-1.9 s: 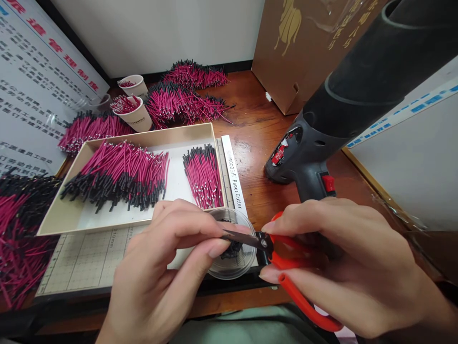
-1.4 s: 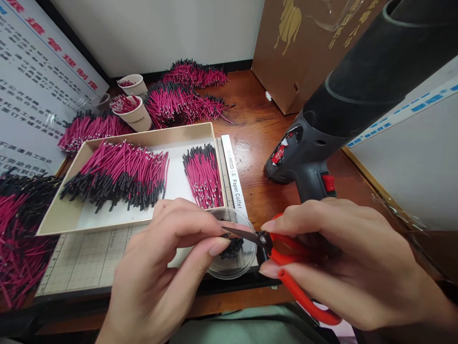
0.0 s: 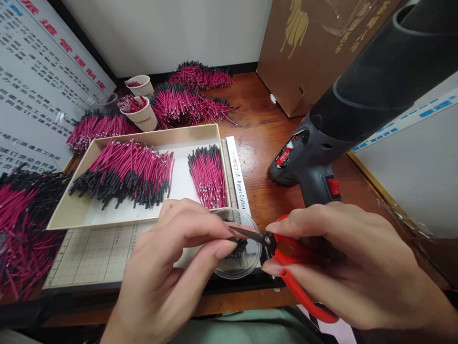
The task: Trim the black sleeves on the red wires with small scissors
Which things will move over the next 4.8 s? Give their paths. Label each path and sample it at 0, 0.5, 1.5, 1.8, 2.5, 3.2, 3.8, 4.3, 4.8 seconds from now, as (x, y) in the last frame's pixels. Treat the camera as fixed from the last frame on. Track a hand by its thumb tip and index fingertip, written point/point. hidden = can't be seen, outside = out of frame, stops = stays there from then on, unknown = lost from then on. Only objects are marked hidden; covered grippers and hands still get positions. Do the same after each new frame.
small red-handled scissors: (288, 258) (299, 244) (300, 232) (301, 233) (299, 232) (297, 232) (298, 231) (299, 232) (294, 230)
red wire with black sleeve: (229, 238) (104, 153) hidden hidden hidden hidden hidden hidden hidden
left hand: (217, 230)/(232, 242) (89, 148)/(92, 150) (204, 214)/(205, 243) (240, 213)/(222, 252) (223, 216)/(228, 245) (219, 215)/(235, 237) (226, 224)/(223, 254) (189, 185)/(199, 203) (181, 172)/(187, 177)
right hand: (268, 249)/(277, 248) (273, 230)/(279, 228) (251, 231)/(269, 204) (259, 232)/(278, 213) (270, 221)/(282, 216) (269, 223)/(277, 216) (270, 221)/(277, 216) (270, 220)/(280, 218) (264, 218)/(276, 218)

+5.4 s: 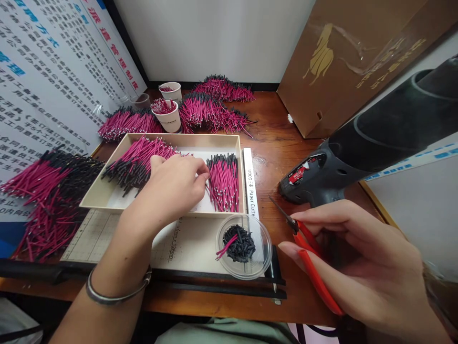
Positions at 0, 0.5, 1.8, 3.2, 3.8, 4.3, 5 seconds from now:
small red-handled scissors: (306, 246) (305, 245) (299, 249) (291, 261) (300, 254) (296, 249) (295, 251)
red wire with black sleeve: (210, 186) (208, 190) (228, 210) (226, 230) (119, 146) hidden hidden
left hand: (199, 172)/(201, 182) (195, 182)/(198, 191) (237, 207)/(242, 223) (252, 227)/(252, 243) (122, 146)/(127, 142) (133, 156)/(145, 151) (198, 168)/(199, 176)
right hand: (282, 232)/(293, 231) (277, 233)/(289, 227) (266, 236)/(284, 229) (272, 245)/(279, 245) (277, 235)/(285, 233) (280, 234)/(285, 232) (274, 237)/(281, 233)

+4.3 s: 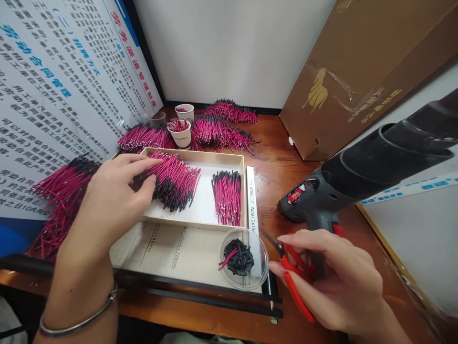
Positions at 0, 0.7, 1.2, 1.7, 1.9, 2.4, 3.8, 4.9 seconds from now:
red wire with black sleeve: hidden hidden (211, 199) (211, 183) (208, 180) (236, 218) (234, 235) (234, 241)
left hand: (151, 169)/(160, 164) (205, 182)/(204, 189) (205, 186)/(204, 195) (213, 185)/(208, 185) (216, 178)/(215, 175) (237, 215)/(249, 222) (245, 235)/(252, 245) (247, 243)/(244, 252)
right hand: (276, 250)/(281, 247) (271, 252)/(277, 249) (270, 254)/(277, 250) (272, 255)/(279, 251) (270, 254)/(274, 250) (269, 246)/(278, 243) (270, 253)/(275, 257) (274, 254)/(279, 261)

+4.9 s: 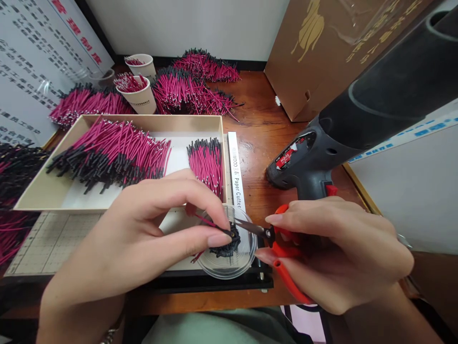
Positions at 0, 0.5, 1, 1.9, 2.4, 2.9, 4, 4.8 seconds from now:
red wire with black sleeve: (210, 223) (211, 222) (210, 222) (209, 222) (208, 221) hidden (1, 132) (10, 149)
right hand: (263, 228)/(270, 236) (262, 238)/(263, 243) (263, 242)/(265, 241) (261, 237)/(261, 236) (266, 237)/(267, 239) (275, 224)/(275, 228) (272, 227)/(266, 231) (272, 227)/(267, 234)

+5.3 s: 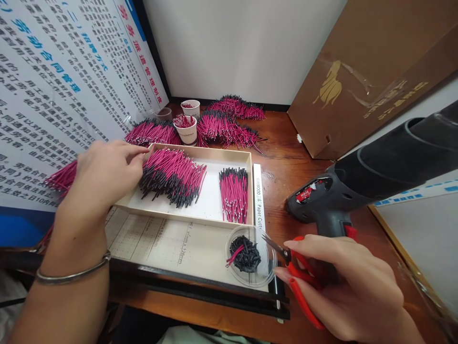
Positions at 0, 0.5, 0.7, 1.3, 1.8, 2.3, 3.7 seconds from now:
red wire with black sleeve: hidden hidden hidden (208, 173) (231, 199) (205, 186) (233, 217)
right hand: (293, 255)/(288, 257) (285, 247)/(287, 254) (284, 250)/(290, 257) (281, 250)/(288, 257) (285, 246)/(287, 253) (283, 248)/(286, 256) (289, 251)/(282, 257)

